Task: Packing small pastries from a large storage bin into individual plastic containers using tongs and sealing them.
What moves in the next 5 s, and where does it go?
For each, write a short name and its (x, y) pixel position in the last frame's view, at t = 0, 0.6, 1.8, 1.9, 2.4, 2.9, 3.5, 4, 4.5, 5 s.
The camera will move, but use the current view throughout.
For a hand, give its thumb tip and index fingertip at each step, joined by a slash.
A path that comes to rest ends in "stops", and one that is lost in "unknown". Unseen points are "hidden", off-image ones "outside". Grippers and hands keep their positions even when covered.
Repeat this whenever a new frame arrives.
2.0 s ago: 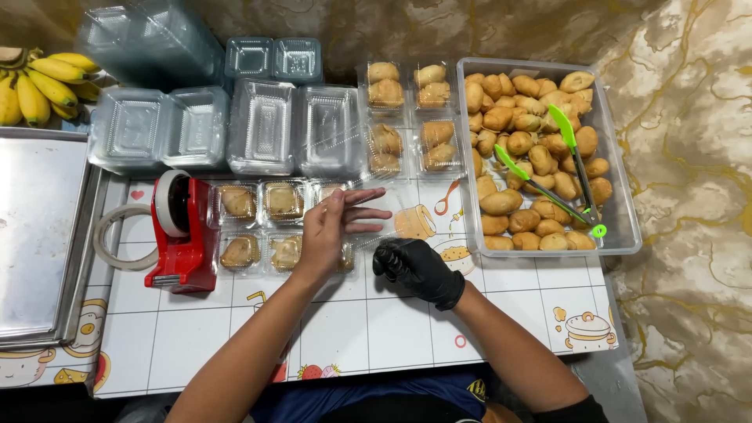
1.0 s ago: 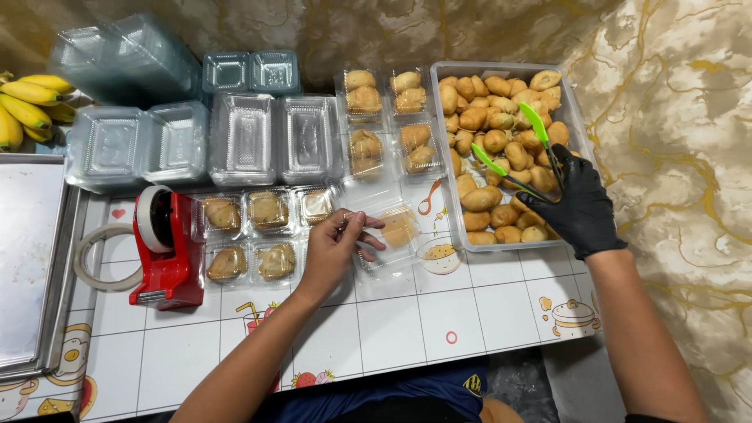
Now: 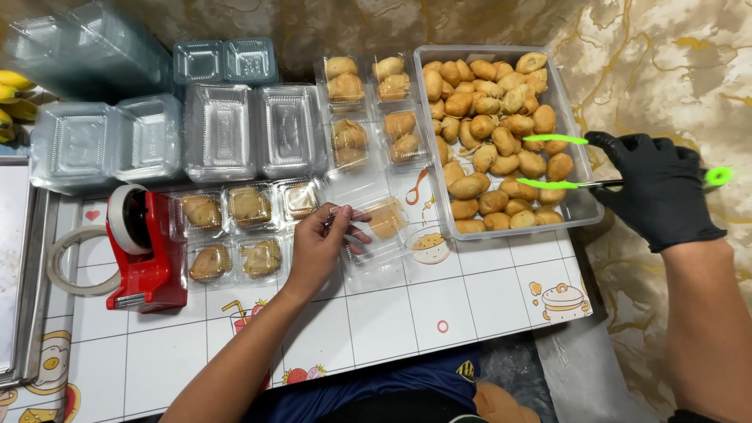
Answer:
green-tipped tongs: (599, 165) (635, 161) (621, 162) (619, 160) (621, 133) (644, 166) (630, 186) (627, 192) (640, 180) (634, 174)
clear plastic clamshell container: (371, 229) (372, 230) (367, 214) stops
small yellowish pastry: (550, 194) (550, 194) (540, 170) (536, 165) (536, 139) (532, 143) stops
small golden pastry: (548, 216) (548, 216) (548, 216) (548, 216) (548, 216) (548, 216) (548, 216) (545, 217) (553, 208) (555, 196)
left hand: (348, 210)/(358, 222) (348, 212)/(358, 223) (335, 206)/(355, 198) stops
right hand: (593, 193)/(595, 138) (619, 173)/(593, 159) (610, 180)/(599, 149) (613, 177)/(595, 146) (618, 143)/(594, 117) (642, 193)/(621, 155) (613, 208)/(593, 186) (593, 220)/(600, 192) (615, 206)/(621, 165) (602, 200)/(596, 176)

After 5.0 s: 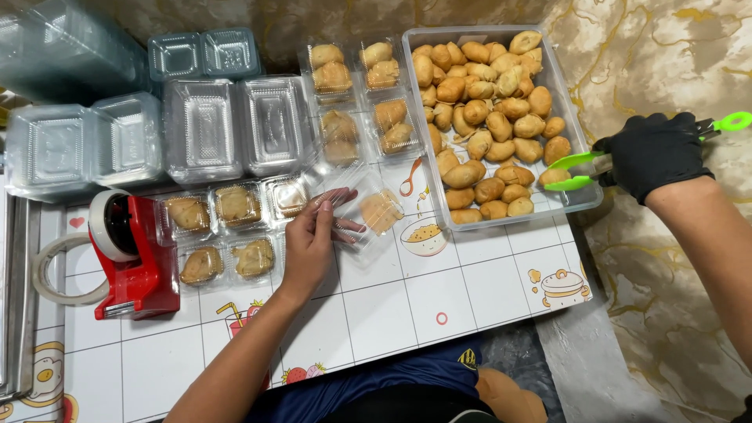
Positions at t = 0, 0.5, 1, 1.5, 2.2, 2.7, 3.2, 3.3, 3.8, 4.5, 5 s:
green-tipped tongs: (635, 153) (637, 148) (602, 153) (576, 155) (600, 148) (531, 156) (490, 179) (488, 181) (477, 184) (420, 217) (419, 215)
clear plastic clamshell container: (361, 208) (361, 207) (361, 207) (361, 208) (362, 209) (369, 217) (373, 221) (372, 221) (363, 205) (354, 197) (352, 193)
pale round pastry: (519, 207) (519, 207) (519, 207) (521, 203) (514, 189) (451, 206) (393, 218) (391, 226) (381, 197) (367, 177) (368, 171)
left hand: (328, 204)/(347, 193) (328, 204)/(347, 193) (327, 203)/(346, 193) (329, 204)/(346, 193) (324, 201)/(348, 192) (337, 202)/(363, 197) (338, 203)/(370, 206) (341, 204)/(372, 206) (327, 201)/(352, 186) (336, 214)/(333, 190) (338, 212)/(335, 173)
right hand: (601, 181)/(595, 156) (608, 181)/(604, 134) (601, 157)/(554, 159) (573, 160)/(532, 172) (592, 168)/(574, 137) (511, 176)/(506, 149) (447, 190)/(458, 170) (447, 192)/(458, 169) (466, 212)/(470, 158) (419, 230)/(404, 195) (417, 226)/(404, 191)

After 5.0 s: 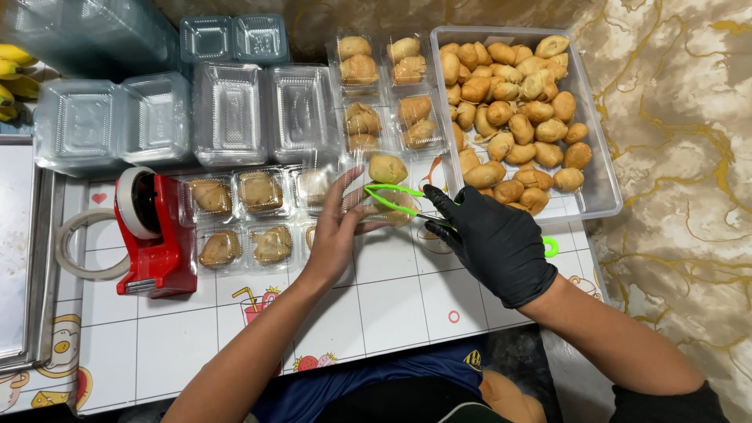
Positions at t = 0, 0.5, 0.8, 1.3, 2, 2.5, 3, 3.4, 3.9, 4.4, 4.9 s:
green-tipped tongs: (441, 215) (443, 211) (444, 209) (565, 168) (568, 178) (557, 178) (557, 176) (497, 199) (466, 207) (482, 193) (470, 197)
clear plastic clamshell container: (374, 189) (378, 191) (380, 190) (375, 193) (377, 193) (375, 191) (374, 190) (377, 190) (379, 196) (381, 200) (381, 203)
pale round pastry: (387, 168) (391, 170) (391, 170) (387, 172) (387, 173) (388, 171) (385, 168) (390, 170) (395, 174) (398, 180) (398, 182)
golden oval pastry: (484, 174) (484, 174) (484, 174) (484, 174) (484, 174) (486, 176) (488, 162) (416, 194) (386, 205) (387, 211) (386, 214)
right hand: (438, 225)/(427, 190) (443, 227)/(432, 189) (444, 223)/(435, 188) (552, 188)/(563, 148) (555, 204)/(551, 155) (536, 192)/(533, 159) (549, 197)/(545, 165) (489, 223)/(474, 179) (463, 239)/(457, 196) (483, 215)/(475, 173) (465, 213)/(453, 180)

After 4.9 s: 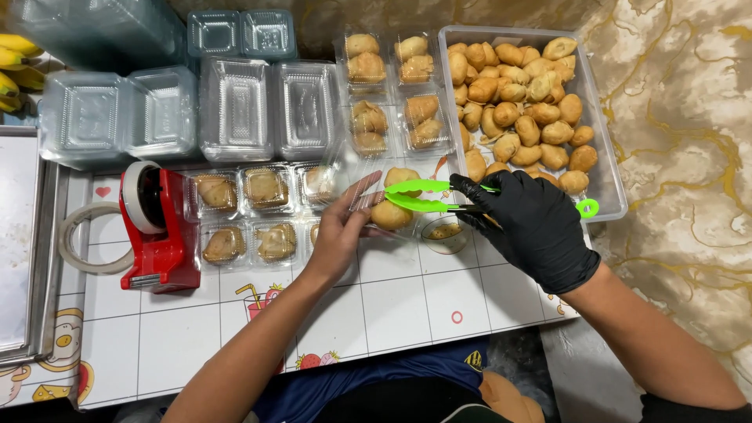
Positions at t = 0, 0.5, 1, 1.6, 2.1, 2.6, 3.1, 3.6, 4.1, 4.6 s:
green-tipped tongs: (476, 199) (525, 162) (541, 160) stops
clear plastic clamshell container: (385, 202) (384, 199) (386, 200) (384, 201) (396, 214) (381, 199) (375, 192) (374, 219) (388, 210) (388, 210)
pale round pastry: (403, 182) (401, 179) (404, 185) (402, 186) (416, 213) (400, 200) (386, 202) (371, 236) (383, 225) (383, 225)
golden oval pastry: (391, 214) (389, 211) (386, 213) (383, 214) (388, 231) (365, 195) (361, 180) (373, 206) (390, 195) (388, 195)
left hand: (367, 211)/(371, 173) (367, 208)/(372, 172) (365, 200)/(376, 173) (360, 201)/(372, 174) (370, 210)/(391, 189) (329, 187)/(354, 160) (347, 192)/(345, 164) (347, 192)/(359, 181) (367, 196)/(364, 194) (364, 196)/(361, 200)
right hand: (471, 214)/(459, 181) (510, 178)/(525, 130) (520, 174)/(557, 123) (508, 170)/(556, 123) (414, 188)/(404, 161) (401, 186)/(401, 161) (402, 185)/(412, 161) (356, 220)/(374, 163) (367, 209)/(391, 160) (371, 207)/(396, 157)

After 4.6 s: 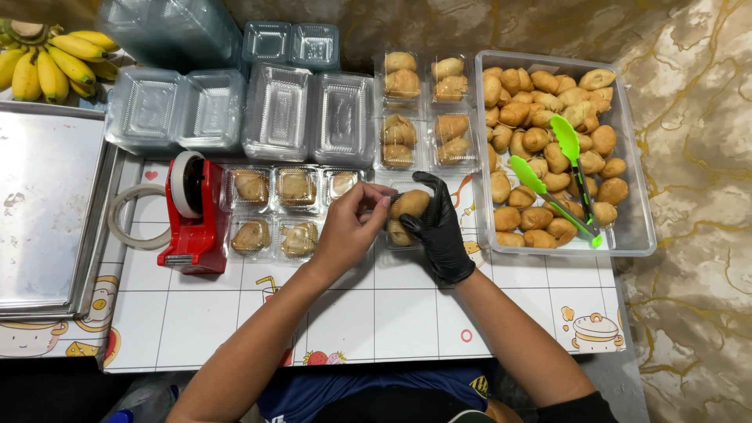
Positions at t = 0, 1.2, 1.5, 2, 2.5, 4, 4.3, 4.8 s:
strip of clear tape: hidden hidden hidden hidden hidden (173, 273) (162, 291) (340, 205)
left hand: (385, 202)/(382, 206) (179, 252)/(184, 251) (175, 247)/(182, 255) (175, 290)/(180, 304) (175, 303)/(180, 312) (172, 286)/(173, 290) (141, 293)/(146, 301) (343, 222)/(343, 230)

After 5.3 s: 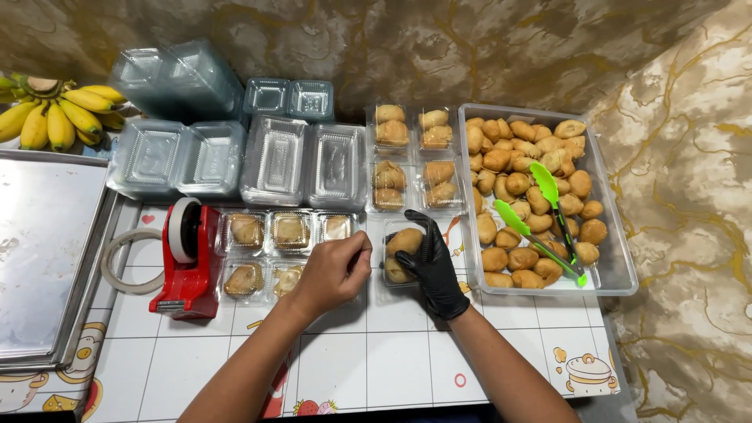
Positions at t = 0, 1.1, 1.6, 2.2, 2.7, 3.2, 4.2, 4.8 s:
strip of clear tape: (369, 244) (380, 258) (384, 258) (384, 255) stops
left hand: (368, 254)/(363, 264) (381, 262)/(376, 256) (386, 262)/(379, 258) (380, 255)/(381, 251) (382, 257)/(380, 250) (380, 252)/(382, 247) (381, 255)/(378, 243) (383, 254)/(371, 250)
right hand: (379, 256)/(404, 213) (380, 260)/(410, 219) (386, 254)/(416, 214) (390, 253)/(419, 214) (376, 274)/(412, 218) (377, 266)/(421, 211) (375, 270)/(414, 215) (378, 265)/(420, 213)

